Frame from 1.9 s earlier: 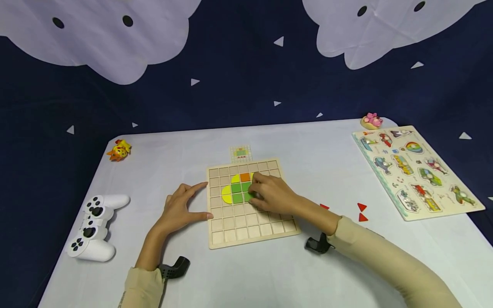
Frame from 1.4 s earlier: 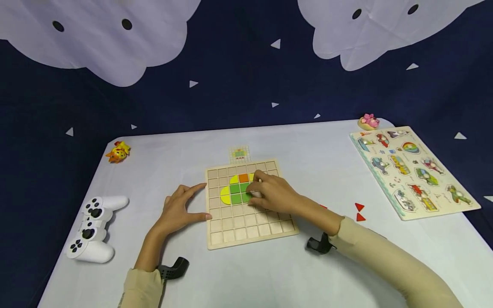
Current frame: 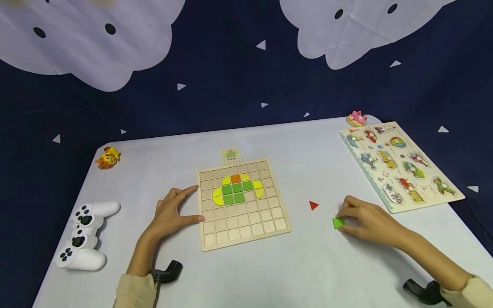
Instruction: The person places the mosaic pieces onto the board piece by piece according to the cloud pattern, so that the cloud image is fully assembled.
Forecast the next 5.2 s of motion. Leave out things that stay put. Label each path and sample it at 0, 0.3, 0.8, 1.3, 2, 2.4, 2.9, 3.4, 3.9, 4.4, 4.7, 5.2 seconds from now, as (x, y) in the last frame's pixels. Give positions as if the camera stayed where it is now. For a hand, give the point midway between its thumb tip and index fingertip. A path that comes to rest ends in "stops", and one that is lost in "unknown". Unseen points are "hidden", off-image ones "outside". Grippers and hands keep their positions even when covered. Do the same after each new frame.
green square mosaic piece: (338, 222) (333, 222) (304, 213) (276, 202) (250, 195) stops
red triangle mosaic piece: (313, 205) (313, 205) (313, 205) (313, 205) (313, 205) (313, 205) (313, 205) (313, 205) (313, 205) (307, 205) (295, 204) (261, 205)
right hand: (339, 225) (334, 225) (306, 217) (276, 205) (251, 197) (249, 198) (269, 199) (304, 204) (312, 207) (307, 207) (295, 206) (261, 208)

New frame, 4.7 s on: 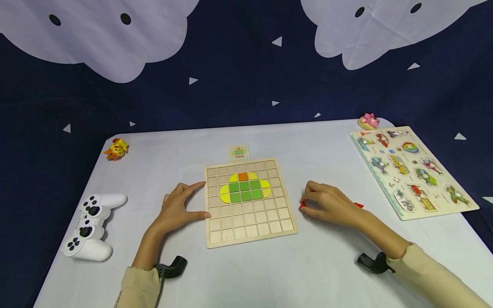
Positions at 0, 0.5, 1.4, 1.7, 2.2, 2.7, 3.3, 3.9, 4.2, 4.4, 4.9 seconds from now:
red triangle mosaic piece: (303, 205) (269, 205) (238, 206) (236, 208) stops
red triangle mosaic piece: (360, 218) (360, 218) (360, 218) (360, 218) (360, 218) (360, 218) (360, 218) (360, 218) (359, 219) (356, 217) (334, 211)
right hand: (303, 208) (269, 208) (237, 210) (235, 212) (238, 210) (274, 204) (337, 213) (361, 221) (359, 220) (357, 220) (336, 213)

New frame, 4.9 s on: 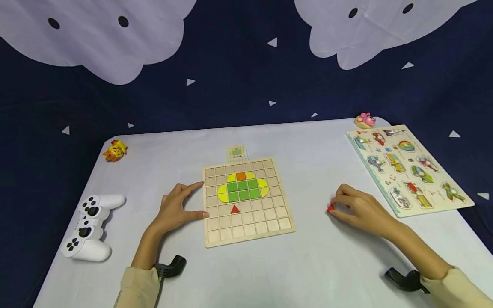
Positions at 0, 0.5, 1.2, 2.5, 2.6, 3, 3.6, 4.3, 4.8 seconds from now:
red triangle mosaic piece: (330, 209) (299, 203) (260, 203) (246, 208) stops
right hand: (332, 211) (301, 205) (261, 206) (252, 208) (258, 207) (300, 206) (349, 208) (360, 208) (358, 208)

